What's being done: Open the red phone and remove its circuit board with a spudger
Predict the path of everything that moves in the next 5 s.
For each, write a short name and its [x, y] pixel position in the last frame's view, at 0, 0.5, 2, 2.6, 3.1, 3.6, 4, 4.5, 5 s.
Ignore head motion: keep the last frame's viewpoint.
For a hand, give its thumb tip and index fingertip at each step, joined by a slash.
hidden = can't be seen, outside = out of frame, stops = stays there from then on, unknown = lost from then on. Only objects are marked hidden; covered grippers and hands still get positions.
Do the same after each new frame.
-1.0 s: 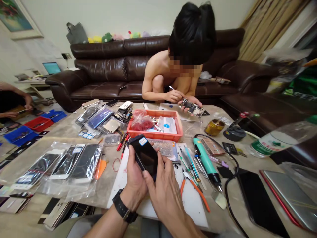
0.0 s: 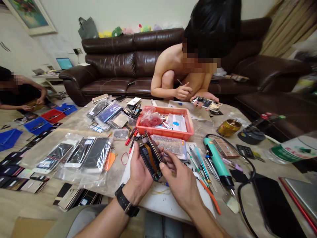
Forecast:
dark phone screen assembly with white sticker: [151, 157] [149, 157] [198, 174] [180, 172] [162, 175] [143, 175] [138, 172] [137, 170] [139, 173]
left hand: [137, 141]/[156, 143] [137, 141]/[154, 144] [198, 181]/[195, 167] [136, 164]/[136, 161] [144, 165]/[140, 163] [136, 167]/[131, 167] [132, 172]/[126, 171] [131, 170]/[127, 170] [128, 167]/[123, 168]
right hand: [162, 163]/[162, 150] [154, 171]/[158, 154] [197, 166]/[192, 159] [179, 163]/[176, 159] [163, 164]/[163, 155] [142, 178]/[149, 157] [139, 183]/[146, 159] [141, 179]/[145, 160] [140, 178]/[145, 154]

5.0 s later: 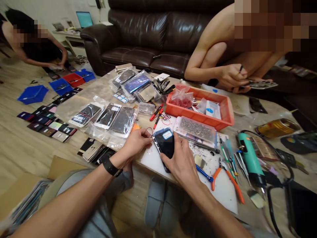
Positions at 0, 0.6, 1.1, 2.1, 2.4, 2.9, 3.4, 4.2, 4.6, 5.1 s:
dark phone screen assembly with white sticker: [165, 147] [177, 149] [180, 147] [170, 149] [169, 150] [166, 150] [168, 149] [236, 150] outside outside
left hand: [156, 140]/[151, 139] [154, 138]/[156, 136] [159, 142]/[162, 140] [156, 137]/[157, 130] [157, 138]/[158, 131] [160, 139]/[159, 129] [164, 137]/[160, 132] [257, 121]/[238, 123] [262, 128]/[256, 121] [260, 120]/[258, 112]
right hand: [164, 152]/[173, 132] [178, 141]/[178, 133] [183, 139]/[182, 132] [175, 140]/[170, 132] [176, 143]/[172, 133] [168, 149]/[173, 138] [166, 148]/[169, 134] [246, 142]/[236, 134] outside outside

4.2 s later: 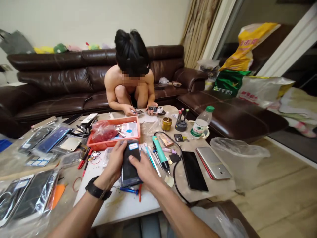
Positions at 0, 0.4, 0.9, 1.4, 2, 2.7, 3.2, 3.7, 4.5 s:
dark phone screen assembly with white sticker: [130, 163] [180, 145] [182, 146] [164, 155] outside outside outside hidden outside
small clear plastic bag: hidden hidden [148, 134] [83, 154] outside outside hidden hidden hidden
left hand: [129, 139]/[131, 141] [157, 132]/[154, 128] [155, 126]/[153, 122] [82, 187]/[73, 194] outside unknown
right hand: [128, 157]/[130, 150] [179, 139]/[177, 136] [183, 139]/[180, 137] [164, 145]/[161, 142] outside outside outside unknown

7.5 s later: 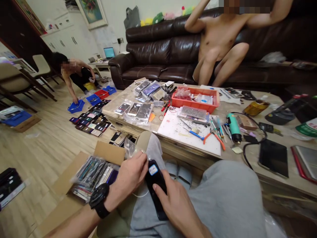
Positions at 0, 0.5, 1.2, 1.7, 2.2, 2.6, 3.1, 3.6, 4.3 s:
dark phone screen assembly with white sticker: [157, 188] [156, 191] [156, 193] [160, 189] [165, 189] [162, 188] [161, 187] [154, 188] [157, 178]
small clear plastic bag: [133, 149] [134, 147] [142, 148] [141, 144] [141, 146] [141, 147] [137, 149] [138, 147] [137, 142]
left hand: [147, 161]/[145, 168] [149, 159]/[148, 164] [146, 159]/[144, 162] [149, 159]/[151, 162] unknown
right hand: [158, 183]/[156, 178] [157, 185]/[156, 181] [158, 183]/[156, 182] [160, 181]/[156, 178] [161, 177]/[160, 179] [159, 175]/[158, 178] [157, 173]/[152, 175] [154, 179]/[152, 177] [157, 175]/[156, 162]

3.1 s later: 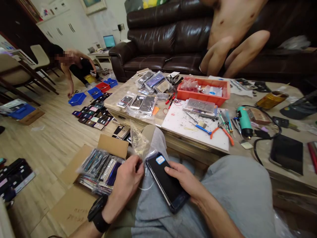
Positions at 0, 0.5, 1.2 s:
dark phone screen assembly with white sticker: [167, 181] [159, 182] [162, 173]
small clear plastic bag: [141, 143] [142, 141] [141, 136]
left hand: [141, 164]/[142, 169] [145, 161]/[145, 167] [149, 158]/[150, 162]
right hand: [163, 168]/[157, 169] [160, 173]/[157, 171] [162, 169]/[160, 156]

